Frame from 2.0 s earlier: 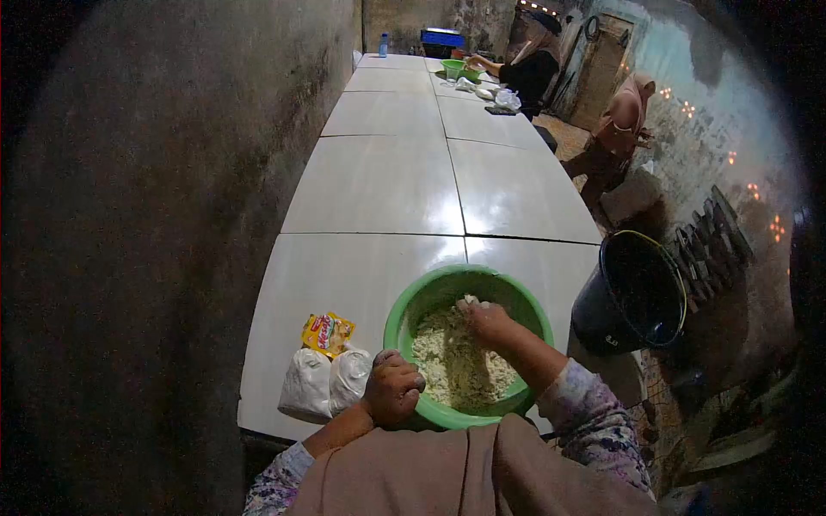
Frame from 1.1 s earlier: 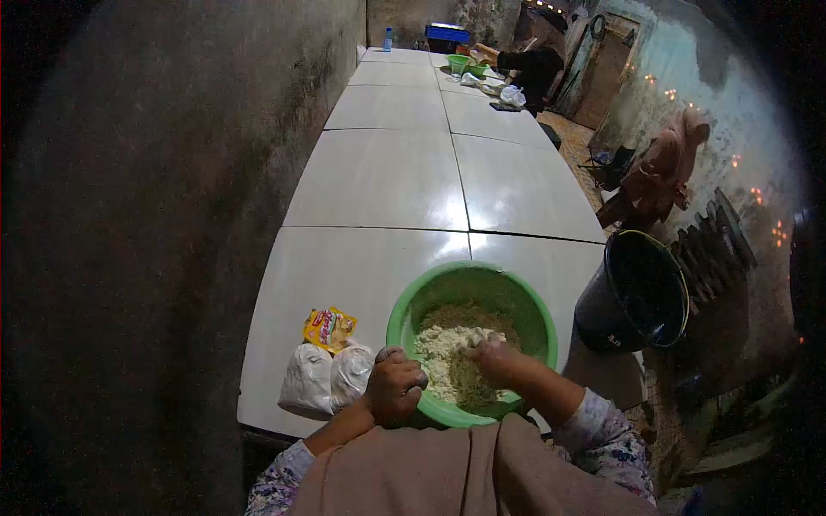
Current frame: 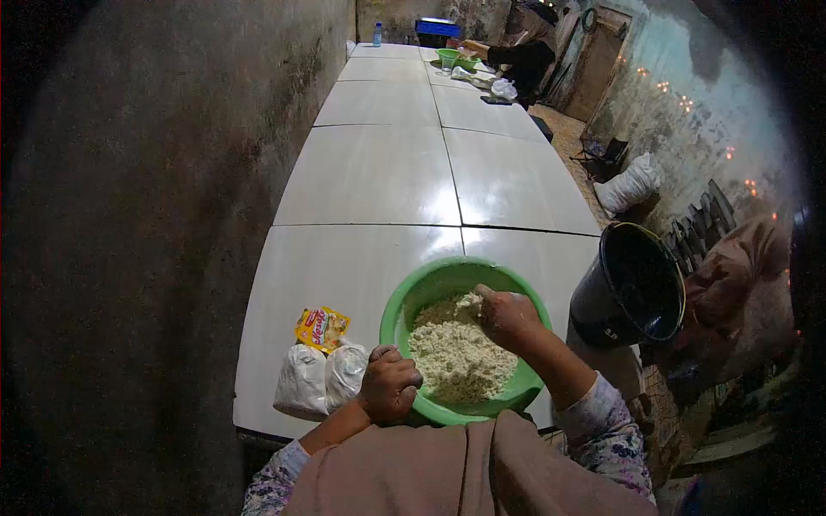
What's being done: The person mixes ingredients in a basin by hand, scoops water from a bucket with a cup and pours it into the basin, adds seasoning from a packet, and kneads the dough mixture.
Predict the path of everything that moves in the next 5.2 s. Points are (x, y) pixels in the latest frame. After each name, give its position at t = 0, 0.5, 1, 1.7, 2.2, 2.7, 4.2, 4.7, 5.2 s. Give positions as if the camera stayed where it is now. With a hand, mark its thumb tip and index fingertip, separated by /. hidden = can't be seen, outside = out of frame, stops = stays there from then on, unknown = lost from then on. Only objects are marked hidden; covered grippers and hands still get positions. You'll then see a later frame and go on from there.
right hand: (478, 309)/(480, 291) (500, 327)/(491, 307) (490, 362)/(466, 336) (462, 347)/(458, 312) (466, 356)/(449, 335) (480, 380)/(454, 351) (441, 352)/(421, 322) (491, 362)/(472, 335) (453, 355)/(445, 335)

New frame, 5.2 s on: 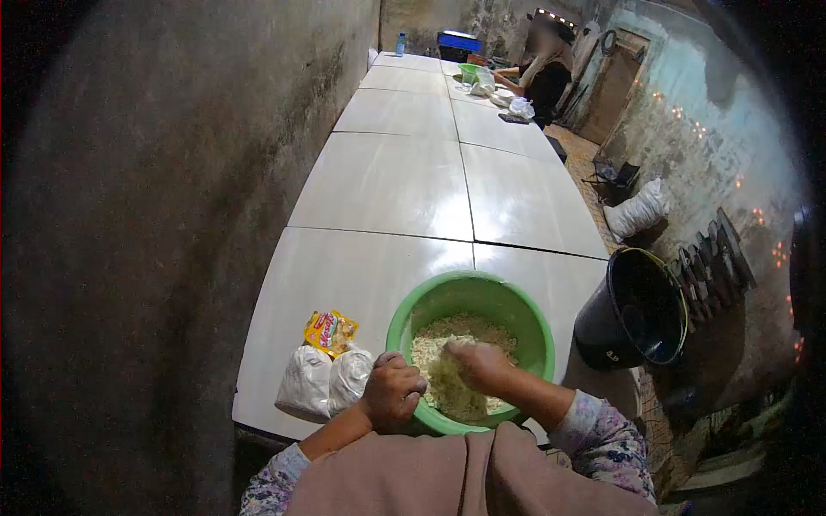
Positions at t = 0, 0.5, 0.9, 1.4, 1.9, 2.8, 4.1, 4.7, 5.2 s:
right hand: (458, 367)/(451, 348) (487, 347)/(482, 320) (486, 346)/(493, 321) (471, 369)/(465, 356) (478, 340)/(487, 324) (495, 368)/(483, 345) (462, 376)/(437, 363) (484, 358)/(484, 341) (487, 344)/(488, 324)

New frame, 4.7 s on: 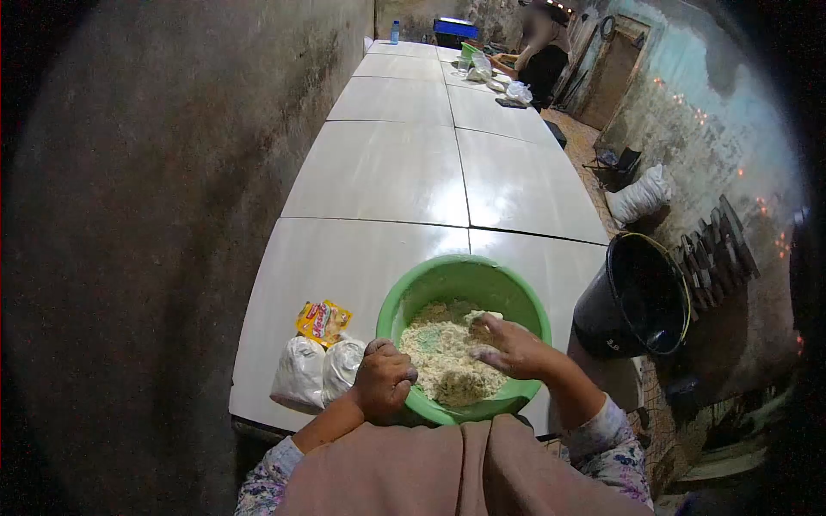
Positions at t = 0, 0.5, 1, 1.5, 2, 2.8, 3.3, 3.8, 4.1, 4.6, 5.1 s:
left hand: (408, 380)/(404, 379) (405, 379)/(405, 378) (406, 378)/(403, 377) (407, 381)/(405, 377) (406, 379)/(406, 376) (406, 377)/(405, 376) (479, 379)/(489, 328) (491, 361)/(488, 350) (475, 326)/(462, 295) (482, 355)/(485, 320) (473, 346)/(477, 323)
right hand: (477, 347)/(478, 329) (480, 332)/(481, 312) (471, 383)/(445, 366) (479, 385)/(467, 342) (459, 378)/(433, 370) (482, 350)/(488, 332) (535, 307)/(490, 310) (494, 305)/(460, 301) (486, 319)/(451, 309) (530, 318)/(484, 311) (544, 318)/(493, 307)

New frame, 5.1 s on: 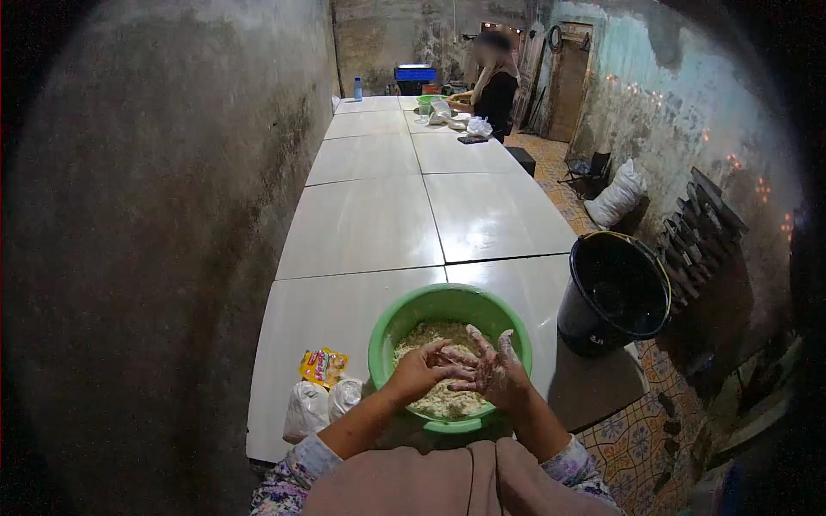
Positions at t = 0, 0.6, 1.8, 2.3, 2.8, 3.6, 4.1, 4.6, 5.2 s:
left hand: (452, 363)/(454, 344) (436, 344)/(447, 350) (432, 345)/(437, 351) (450, 354)/(450, 348) (443, 349)/(448, 340) (436, 339)/(439, 340) stops
right hand: (510, 326)/(467, 327) (463, 376)/(434, 363) (470, 387)/(466, 381) (472, 388)/(471, 383) (469, 390)/(470, 385) (467, 388)/(464, 384) (466, 389)/(467, 386) (467, 386)/(466, 386) (459, 385)/(453, 382)

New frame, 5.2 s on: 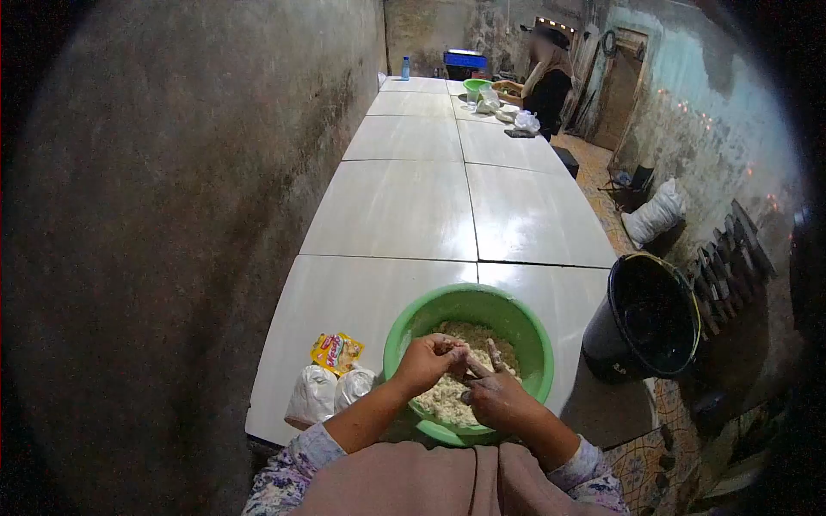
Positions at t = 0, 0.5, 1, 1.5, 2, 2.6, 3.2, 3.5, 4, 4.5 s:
left hand: (459, 342)/(464, 346) (468, 369)/(470, 362) (467, 371)/(469, 363) (469, 373)/(474, 351) (441, 337)/(449, 339) (477, 390)/(485, 362) (460, 366)/(466, 366) (482, 391)/(479, 379) (440, 365)/(443, 357) (440, 374)/(441, 357)
right hand: (474, 397)/(469, 391) (474, 396)/(458, 386) (478, 394)/(463, 386) (470, 403)/(459, 359) (487, 383)/(469, 355) (482, 378)/(496, 378) (475, 379)/(488, 381) (476, 379)/(491, 379) (489, 380)/(478, 363) (484, 380)/(478, 370)

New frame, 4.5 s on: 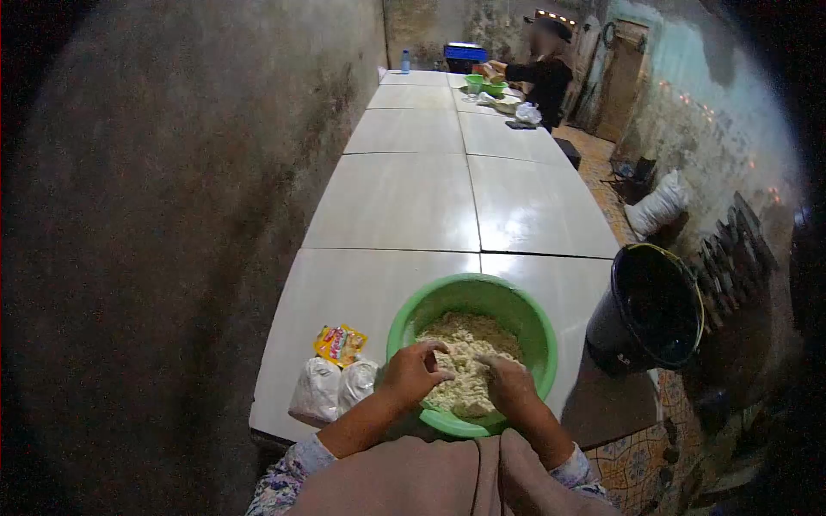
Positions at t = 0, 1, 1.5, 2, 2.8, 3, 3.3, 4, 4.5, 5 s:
left hand: (443, 364)/(444, 347) (445, 358)/(442, 326) (446, 355)/(439, 328) (443, 371)/(444, 349) (440, 369)/(439, 362) (440, 369)/(440, 362) (426, 374)/(432, 361) (431, 375)/(434, 366) stops
right hand: (487, 370)/(482, 360) (466, 372)/(466, 348) (513, 358)/(504, 353) (509, 376)/(502, 366) (478, 344)/(464, 337) (459, 385)/(449, 376) (483, 336)/(463, 325) (504, 334)/(486, 316) (473, 376)/(468, 370) (476, 386)/(456, 365)

